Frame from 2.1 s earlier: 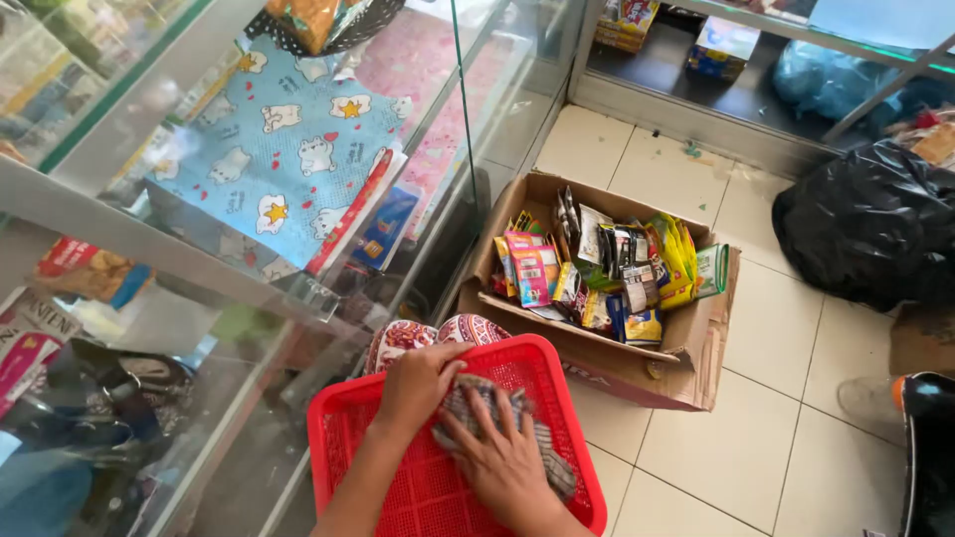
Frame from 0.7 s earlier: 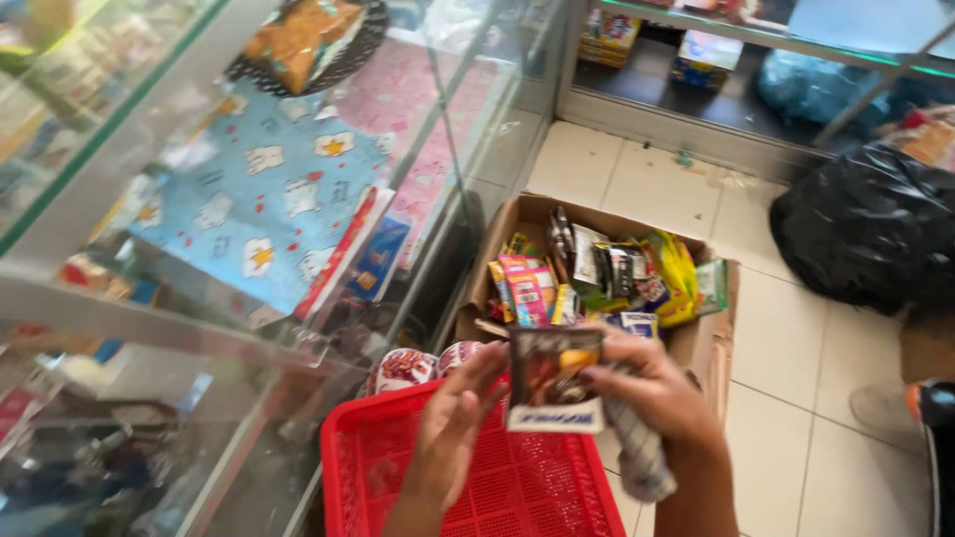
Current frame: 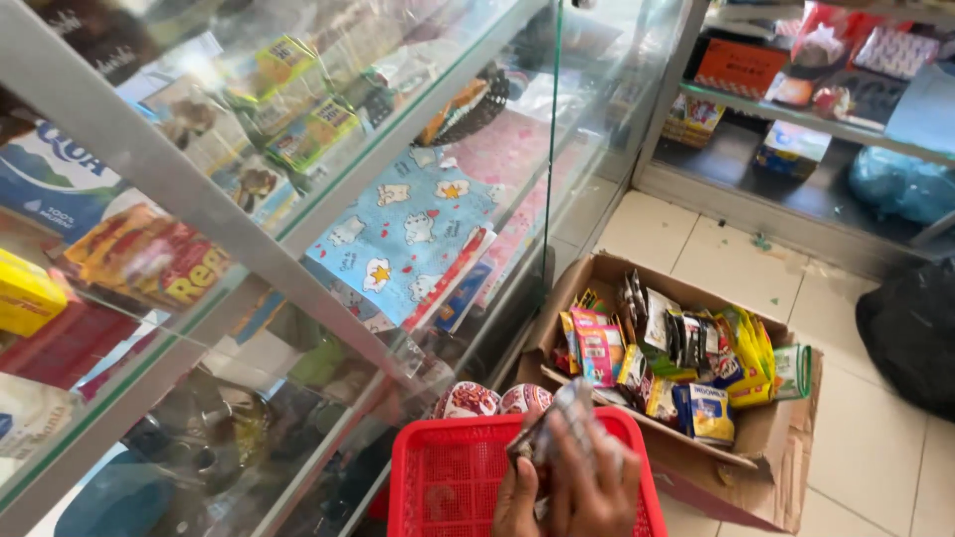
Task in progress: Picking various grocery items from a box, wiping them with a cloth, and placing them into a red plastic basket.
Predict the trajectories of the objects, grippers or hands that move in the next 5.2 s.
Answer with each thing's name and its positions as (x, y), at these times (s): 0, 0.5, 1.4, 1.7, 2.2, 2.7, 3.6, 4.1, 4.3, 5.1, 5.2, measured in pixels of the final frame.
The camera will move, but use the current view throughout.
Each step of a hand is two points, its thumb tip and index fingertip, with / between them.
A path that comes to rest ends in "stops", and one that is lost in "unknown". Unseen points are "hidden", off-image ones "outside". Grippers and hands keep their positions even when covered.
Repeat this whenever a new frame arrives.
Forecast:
grey checked cloth: (571, 418) (588, 532) (591, 510) outside outside (562, 457) (528, 502) (690, 525) (709, 533) (707, 523) (756, 493)
brown Indomilk sachet: (534, 436) (549, 447) (522, 458) (545, 468) (562, 473) (527, 471) (513, 467) (451, 423) stops
left hand: (517, 459)/(534, 420) (499, 441)/(534, 404) (477, 450)/(522, 424) (509, 458)/(500, 398) (545, 501)/(572, 468) (494, 480)/(525, 462) (484, 472)/(513, 462) (441, 423)/(442, 412) (434, 421)/(440, 402) (440, 429)/(444, 399) (452, 437)/(454, 406)
right hand: (556, 453)/(560, 417) (597, 468)/(586, 437) (596, 457)/(588, 427) (602, 479)/(592, 477) (622, 473)/(605, 470) (562, 466)/(560, 430) (516, 516)/(502, 486) (698, 503)/(695, 461) (716, 521)/(710, 476) (714, 528)/(682, 506) (759, 467)/(732, 437)

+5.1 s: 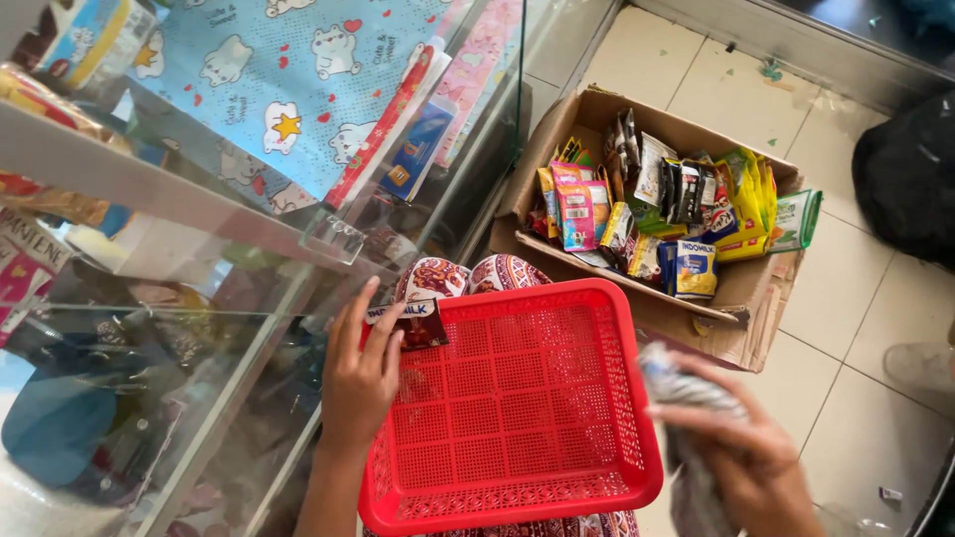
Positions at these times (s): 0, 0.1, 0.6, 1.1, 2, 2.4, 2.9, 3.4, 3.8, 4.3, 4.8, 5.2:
grey checked cloth: (689, 425) (743, 390) (737, 319) (679, 271) (614, 438) (682, 400) (633, 389) (737, 444) (676, 295) (653, 464) (657, 455) (559, 388)
strip of ABC coffee sachets: (622, 236) (622, 236) (622, 236) (642, 218) (583, 351) (528, 423) (503, 442) (550, 526) (578, 478) (590, 426) (579, 428) (551, 415)
left hand: (399, 335)/(400, 302) (411, 343)/(412, 311) (478, 388)/(480, 354) (510, 394)/(515, 366) (530, 298)/(567, 291) (496, 438)/(503, 357) (497, 432)/(508, 376) (454, 431)/(528, 352) (565, 497)/(551, 356) (598, 515)/(511, 372) (544, 438)/(548, 371) (530, 406)/(520, 351)
right hand: (695, 429)/(664, 409) (750, 364)/(727, 334) (651, 276)/(692, 265) (626, 244)/(642, 241) (568, 464)/(574, 460) (643, 397)/(662, 364) (599, 409)/(602, 383) (631, 462)/(657, 455) (671, 328)/(644, 274) (620, 388)/(621, 362) (616, 375)/(606, 355) (536, 408)/(496, 382)

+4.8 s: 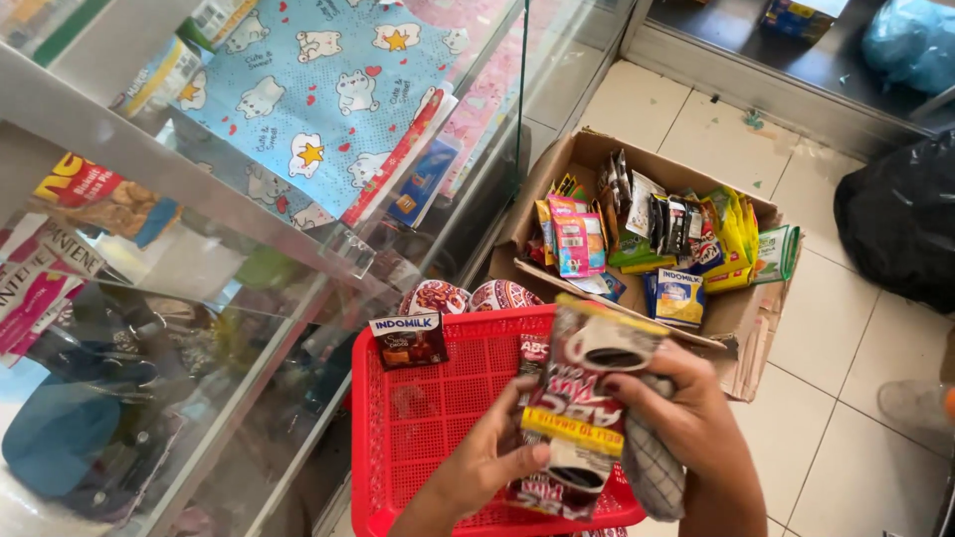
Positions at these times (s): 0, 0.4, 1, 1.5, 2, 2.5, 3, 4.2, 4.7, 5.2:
grey checked cloth: (654, 462) (561, 395) (619, 404) (588, 405) (599, 382) (614, 422) (528, 424) (552, 455) (601, 468) (558, 354)
strip of ABC coffee sachets: (579, 410) (553, 406) (551, 425) (541, 436) (540, 425) (565, 398) (447, 437) (476, 518) (598, 383) (508, 428)
left hand: (547, 445)/(550, 384) (532, 419)/(524, 367) (524, 426)/(525, 373) (478, 379)/(537, 364) (515, 403)/(530, 362) (537, 450)/(503, 355) (351, 483)/(395, 373) outside/(508, 442) (523, 476)/(507, 354) (459, 402)/(506, 389)
right hand: (614, 386)/(604, 368) (539, 415)/(503, 388) (638, 335)/(603, 317) (574, 459)/(553, 416) (598, 413)/(584, 381) (572, 427)/(598, 399) (525, 459)/(513, 417) outside/(535, 424) (588, 419)/(584, 386) (580, 401)/(535, 388)

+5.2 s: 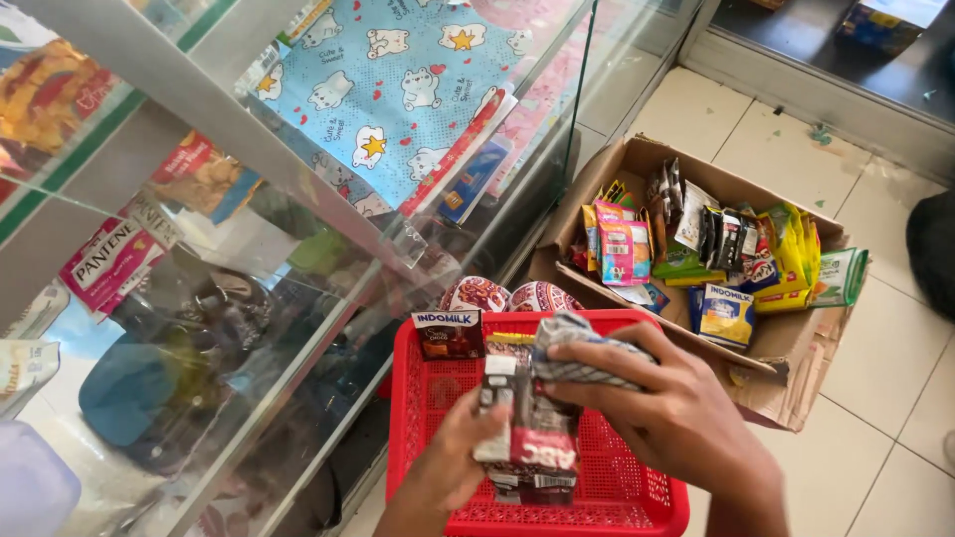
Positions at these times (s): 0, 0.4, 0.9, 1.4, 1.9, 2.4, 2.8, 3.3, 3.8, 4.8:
grey checked cloth: (585, 355) (555, 354) (606, 441) (541, 442) (531, 439) (544, 508) (597, 526) (554, 497) (478, 487) (547, 453)
strip of ABC coffee sachets: (530, 425) (522, 417) (512, 419) (472, 392) (451, 409) (421, 458) (471, 453) (466, 445) (431, 479) (453, 377)
left hand: (483, 396)/(530, 387) (531, 433)/(524, 375) (504, 448)/(500, 395) (504, 458)/(490, 349) (412, 439)/(451, 339) (324, 466)/(355, 346) (413, 463)/(320, 390) (439, 403)/(444, 349) (426, 458)/(407, 391) (468, 416)/(406, 358)
right hand: (605, 405)/(560, 388) (569, 395)/(557, 370) (609, 393)/(581, 355) (515, 494)/(511, 421) (507, 493)/(491, 475) (527, 488)/(507, 428) (587, 522)/(603, 425) (509, 521)/(513, 442) (473, 528)/(495, 483) (494, 417)/(485, 364)

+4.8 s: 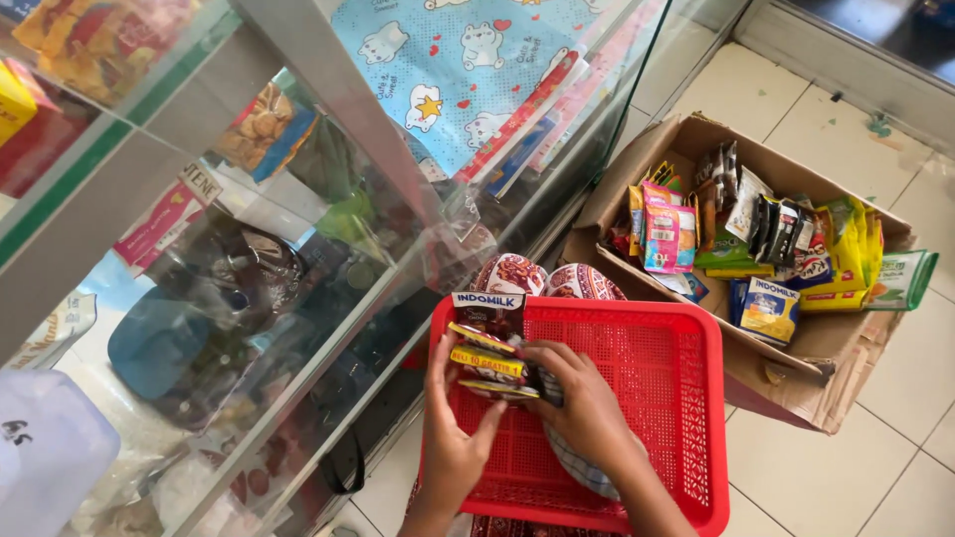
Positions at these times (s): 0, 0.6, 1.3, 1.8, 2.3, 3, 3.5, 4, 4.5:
grey checked cloth: (582, 447) (635, 418) (627, 403) (607, 411) (620, 444) (627, 442) (647, 457) (617, 426) (636, 435)
strip of ABC coffee sachets: (489, 362) (482, 338) (478, 336) (487, 346) (487, 350) (486, 354) (485, 357) (497, 329) (500, 330)
left hand: (504, 403)/(444, 339) (487, 373)/(461, 320) (483, 384)/(483, 371) (495, 373)/(500, 362) (501, 402)/(488, 334) (486, 411)/(469, 332) (493, 406)/(473, 340) (479, 348)/(467, 312) (493, 383)/(482, 336)
right hand: (528, 406)/(522, 351) (521, 381)/(537, 322) (613, 400)/(604, 352) (591, 408)/(582, 361) (526, 415)/(541, 358) (518, 416)/(540, 356) (570, 441)/(581, 363) (524, 372)/(541, 343) (535, 398)/(556, 330)

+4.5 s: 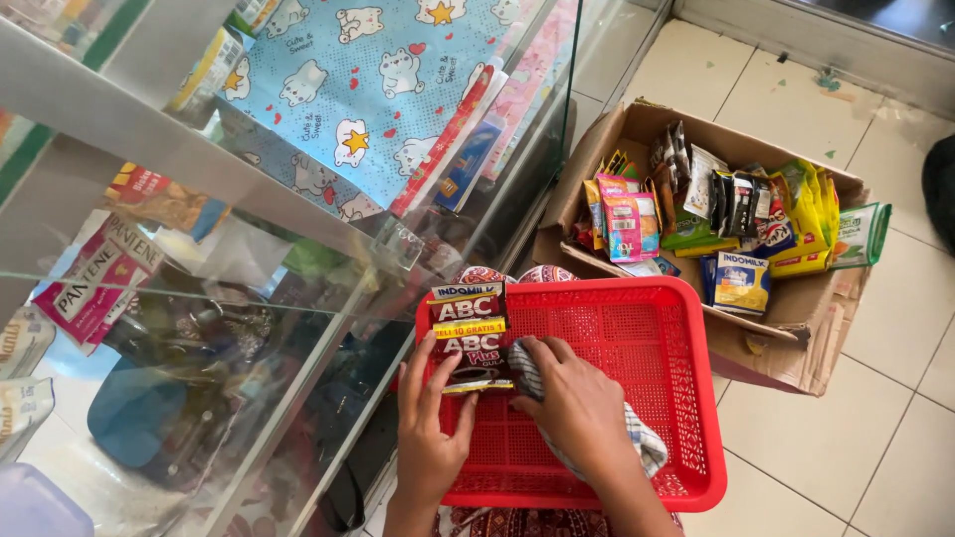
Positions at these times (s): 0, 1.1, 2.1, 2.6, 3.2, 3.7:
grey checked cloth: (619, 428) (616, 422) (589, 371) (549, 437) (565, 423) (578, 425)
strip of ABC coffee sachets: (472, 343) (483, 381) (493, 358) (463, 368) (495, 349) (469, 339)
left hand: (473, 397)/(453, 353) (472, 404)/(434, 341) (489, 380)/(478, 358) (471, 385)/(445, 342) (502, 377)/(460, 332) (467, 359)/(422, 307)
right hand: (516, 406)/(528, 335) (508, 401)/(515, 359) (570, 351)/(559, 309) (541, 458)/(515, 410) (527, 367)/(538, 340) (489, 373)/(518, 317)

